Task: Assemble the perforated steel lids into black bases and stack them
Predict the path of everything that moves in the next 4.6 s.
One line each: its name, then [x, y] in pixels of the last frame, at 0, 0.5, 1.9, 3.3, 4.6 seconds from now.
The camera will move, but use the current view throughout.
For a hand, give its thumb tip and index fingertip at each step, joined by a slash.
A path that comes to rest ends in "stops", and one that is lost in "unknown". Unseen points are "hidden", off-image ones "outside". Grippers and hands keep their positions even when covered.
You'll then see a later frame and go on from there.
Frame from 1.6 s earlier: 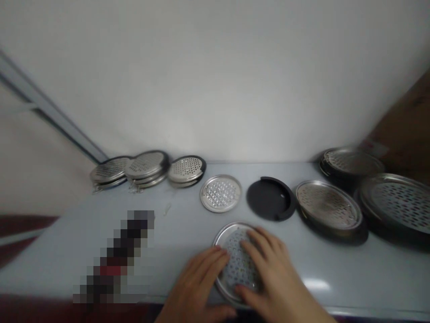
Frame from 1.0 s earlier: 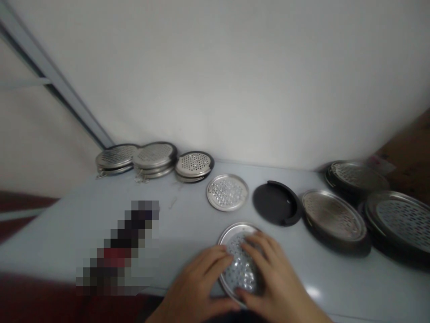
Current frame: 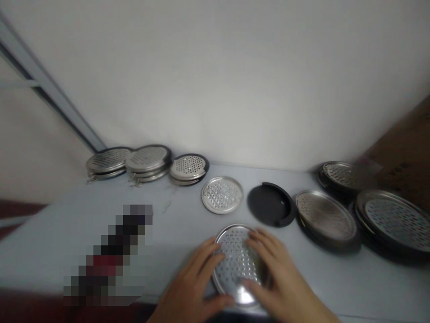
perforated steel lid: [222, 195] [222, 195] [222, 195] [199, 206] [240, 260]
left hand: [229, 297]/[225, 257] [230, 300]/[226, 252] [227, 291]/[227, 254] [181, 215]/[178, 217] [207, 261]/[214, 249]
right hand: [247, 279]/[245, 244] [246, 287]/[248, 245] [264, 266]/[249, 243] [269, 271]/[263, 260] [261, 294]/[262, 253]

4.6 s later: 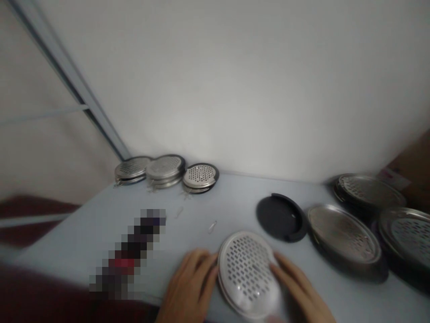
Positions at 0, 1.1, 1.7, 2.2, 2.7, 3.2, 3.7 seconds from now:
perforated steel lid: [248, 272] [250, 274] [239, 255] [237, 259] [244, 270] [254, 272] [257, 269]
black round base: [282, 217] [282, 217] [281, 229] [290, 257] [273, 272] [281, 281] [283, 273]
left hand: [215, 269]/[221, 258] [235, 309]/[237, 262] [225, 282]/[225, 246] [222, 287]/[223, 250] [228, 303]/[228, 259] [240, 311]/[241, 261] [252, 318]/[248, 258]
right hand: [269, 313]/[270, 267] [276, 322]/[267, 285] [285, 250]/[292, 252] [292, 288]/[298, 290] [260, 316]/[266, 292] outside/[279, 249] [265, 308]/[278, 247]

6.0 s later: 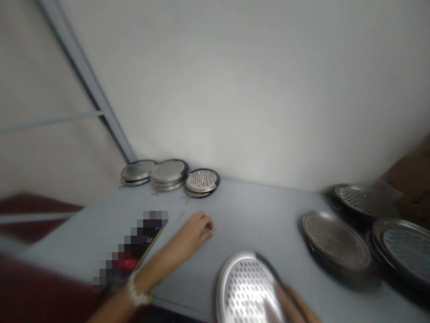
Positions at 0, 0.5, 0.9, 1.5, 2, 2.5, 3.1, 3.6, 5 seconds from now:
black round base: [268, 273] [271, 276] [248, 237] [244, 226] [247, 224] [249, 228] stops
small metal clip: [211, 231] [208, 233] [206, 232] [207, 230] [230, 221] [256, 209] stops
left hand: [211, 235]/[213, 233] [207, 236]/[210, 233] [205, 238]/[210, 233] [203, 237]/[209, 233] [199, 233]/[212, 228] [252, 207]/[257, 208] [261, 214]/[257, 212] [256, 208]/[255, 208] [258, 213]/[254, 213]

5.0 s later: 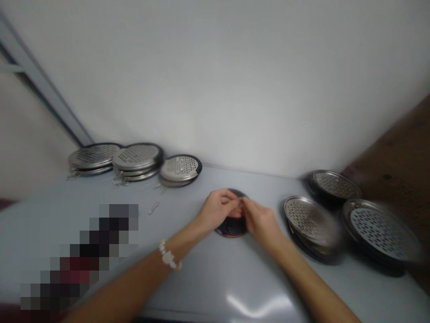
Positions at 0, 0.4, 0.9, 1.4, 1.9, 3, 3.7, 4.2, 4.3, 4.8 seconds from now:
small metal clip: [241, 200] [242, 200] [242, 201] [240, 204] [248, 210] [243, 206] [243, 206] [242, 206] [243, 205] [237, 219]
left hand: [242, 201]/[238, 202] [246, 202]/[240, 202] [243, 201]/[245, 199] [238, 202]/[242, 206] [241, 212]/[251, 217] [241, 206]/[241, 207] [241, 204]/[240, 205] [244, 202]/[240, 198] [243, 203]/[242, 204] [235, 221]/[240, 223]
right hand: [246, 208]/[238, 202] [247, 209]/[238, 201] [244, 204]/[237, 202] [240, 206]/[235, 206] [242, 213]/[240, 221] [244, 211]/[243, 220] [244, 209]/[245, 222] [240, 210]/[236, 216] [241, 210]/[236, 214] [238, 221]/[233, 219]

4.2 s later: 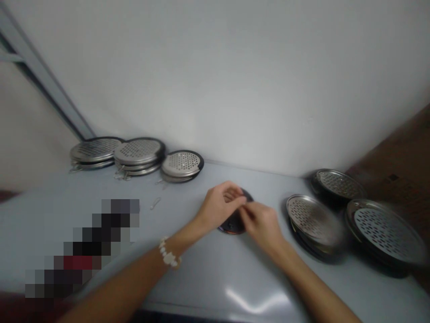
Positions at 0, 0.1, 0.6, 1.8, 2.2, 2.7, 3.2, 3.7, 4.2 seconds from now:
perforated steel lid: hidden hidden hidden hidden hidden [228, 191] [182, 159] stops
black round base: [234, 215] [234, 215] [234, 215] [234, 215] [239, 212] [230, 188] [200, 160] [200, 158] [201, 156]
small metal clip: [245, 203] [245, 202] [239, 216] [231, 228] [238, 229] hidden hidden hidden hidden
left hand: [246, 199]/[242, 195] [245, 200]/[245, 201] [237, 218]/[242, 220] [227, 225]/[229, 234] [233, 229]/[234, 231] [218, 199]/[221, 187] [178, 168]/[174, 164] [178, 168]/[164, 172] [219, 167]/[207, 159]
right hand: [242, 207]/[238, 213] [243, 207]/[238, 211] [240, 218]/[235, 216] [240, 231]/[233, 238] [245, 231]/[238, 236] [242, 219]/[230, 214] [250, 206]/[242, 205] [248, 206]/[240, 205] [316, 253]/[328, 242]

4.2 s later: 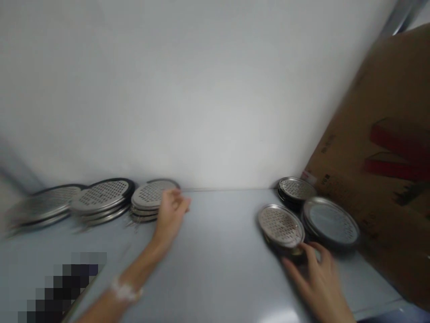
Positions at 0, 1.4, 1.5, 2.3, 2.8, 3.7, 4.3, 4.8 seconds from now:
second perforated steel lid: [282, 225] [185, 237] [185, 237] [178, 234] stops
thin perforated steel disc: [282, 224] [187, 236] [193, 237] [177, 236] [186, 233] [222, 246] [223, 260] [222, 270]
gold metal tray: [288, 250] [235, 228] [231, 230] [225, 262] [222, 271] stops
second black round base: [289, 257] [250, 227] [247, 229] [255, 219] stops
left hand: [190, 198]/[179, 193] [177, 219]/[182, 219] [197, 224]/[201, 220] [212, 239]/[220, 238] [198, 240]/[193, 220] [238, 267]/[234, 225] [232, 276]/[238, 245] [231, 266]/[237, 252]
right hand: [288, 259]/[297, 246] [245, 210]/[242, 208] [243, 212]/[240, 208] [261, 206]/[259, 204] [215, 278]/[209, 244] [239, 210]/[238, 214] stops

